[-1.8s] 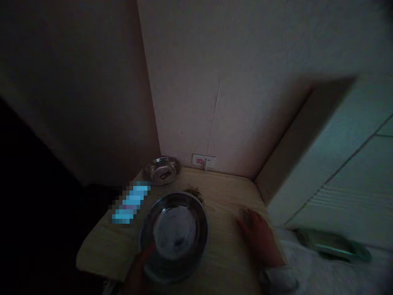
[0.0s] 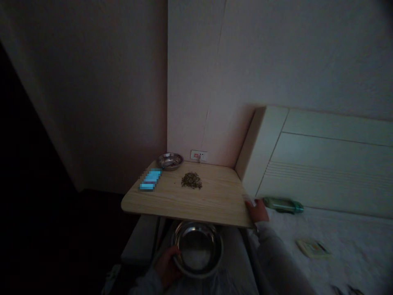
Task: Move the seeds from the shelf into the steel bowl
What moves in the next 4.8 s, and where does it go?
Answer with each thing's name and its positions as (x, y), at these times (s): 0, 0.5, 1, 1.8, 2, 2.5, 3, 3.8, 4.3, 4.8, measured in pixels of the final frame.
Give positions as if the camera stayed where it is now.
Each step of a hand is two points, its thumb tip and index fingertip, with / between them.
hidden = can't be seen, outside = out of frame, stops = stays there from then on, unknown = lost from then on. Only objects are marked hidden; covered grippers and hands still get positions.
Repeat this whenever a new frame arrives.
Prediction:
clear plastic scraper: (248, 201) (217, 187) (207, 186) (202, 189) (202, 190) (205, 188) (206, 188) (201, 193) (199, 196) (198, 201)
small bunch of green seeds: (196, 185) (196, 185) (196, 185) (198, 188) (198, 190) stops
right hand: (248, 201)/(252, 199) (221, 192)/(219, 186) (212, 191)/(207, 185) (209, 195)/(203, 189) (208, 195)/(202, 190) (211, 192)/(207, 186) (212, 192)/(210, 186) (208, 197)/(205, 191) (207, 199)/(204, 194) (206, 202)/(203, 197)

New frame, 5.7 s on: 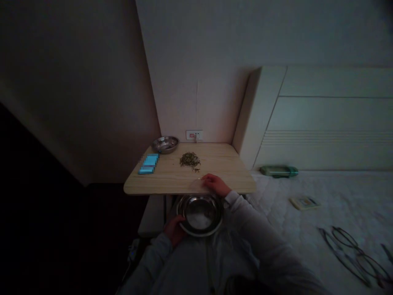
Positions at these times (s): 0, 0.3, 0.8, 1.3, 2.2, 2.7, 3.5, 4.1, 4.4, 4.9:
clear plastic scraper: (196, 184) (206, 163) (204, 164) (201, 166) (207, 168) (211, 164) (206, 171) (205, 173) (204, 175) (201, 180)
right hand: (204, 184)/(201, 181) (211, 165)/(209, 161) (210, 167)/(207, 161) (208, 168)/(205, 164) (213, 169)/(211, 165) (217, 166)/(215, 161) (215, 172)/(211, 168) (213, 174)/(210, 170) (212, 175)/(209, 171) (209, 179)/(206, 176)

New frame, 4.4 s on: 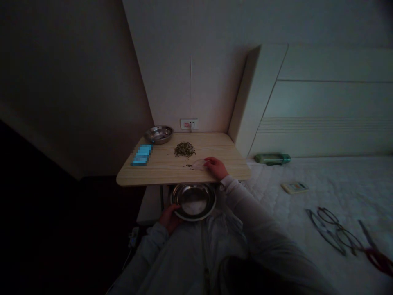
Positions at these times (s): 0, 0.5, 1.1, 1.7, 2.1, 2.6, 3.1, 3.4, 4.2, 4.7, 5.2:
clear plastic scraper: (199, 165) (196, 169) (195, 164) (196, 162) (194, 164) (193, 165) (191, 166) (190, 168) (192, 166) stops
right hand: (207, 164)/(204, 161) (204, 168)/(201, 165) (204, 164)/(201, 162) (204, 161)/(202, 159) (202, 163)/(199, 161) (200, 164)/(198, 161) (199, 166)/(197, 163) (198, 168)/(195, 165) (200, 168)/(197, 166) (202, 165)/(199, 162) (201, 164)/(199, 161)

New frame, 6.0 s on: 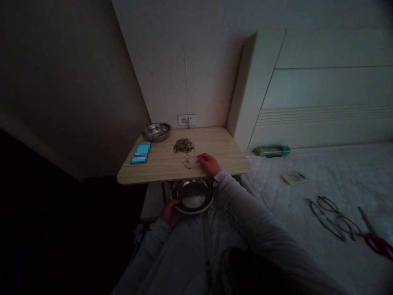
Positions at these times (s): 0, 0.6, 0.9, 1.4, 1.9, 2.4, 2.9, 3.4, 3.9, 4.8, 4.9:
small bunch of green seeds: (187, 165) (187, 165) (187, 165) (187, 166) (187, 167) (187, 169) (187, 171) (187, 172) (187, 174) stops

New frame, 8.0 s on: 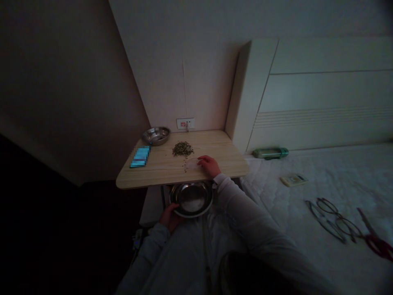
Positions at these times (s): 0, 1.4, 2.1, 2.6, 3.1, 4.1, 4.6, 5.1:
clear plastic scraper: (192, 165) (190, 166) (192, 164) (189, 168) (187, 170) (187, 173) stops
right hand: (201, 162)/(197, 160) (199, 165)/(196, 164) (200, 163)/(197, 160) (198, 165)/(195, 163) (196, 168)/(193, 166) (195, 171)/(193, 168) stops

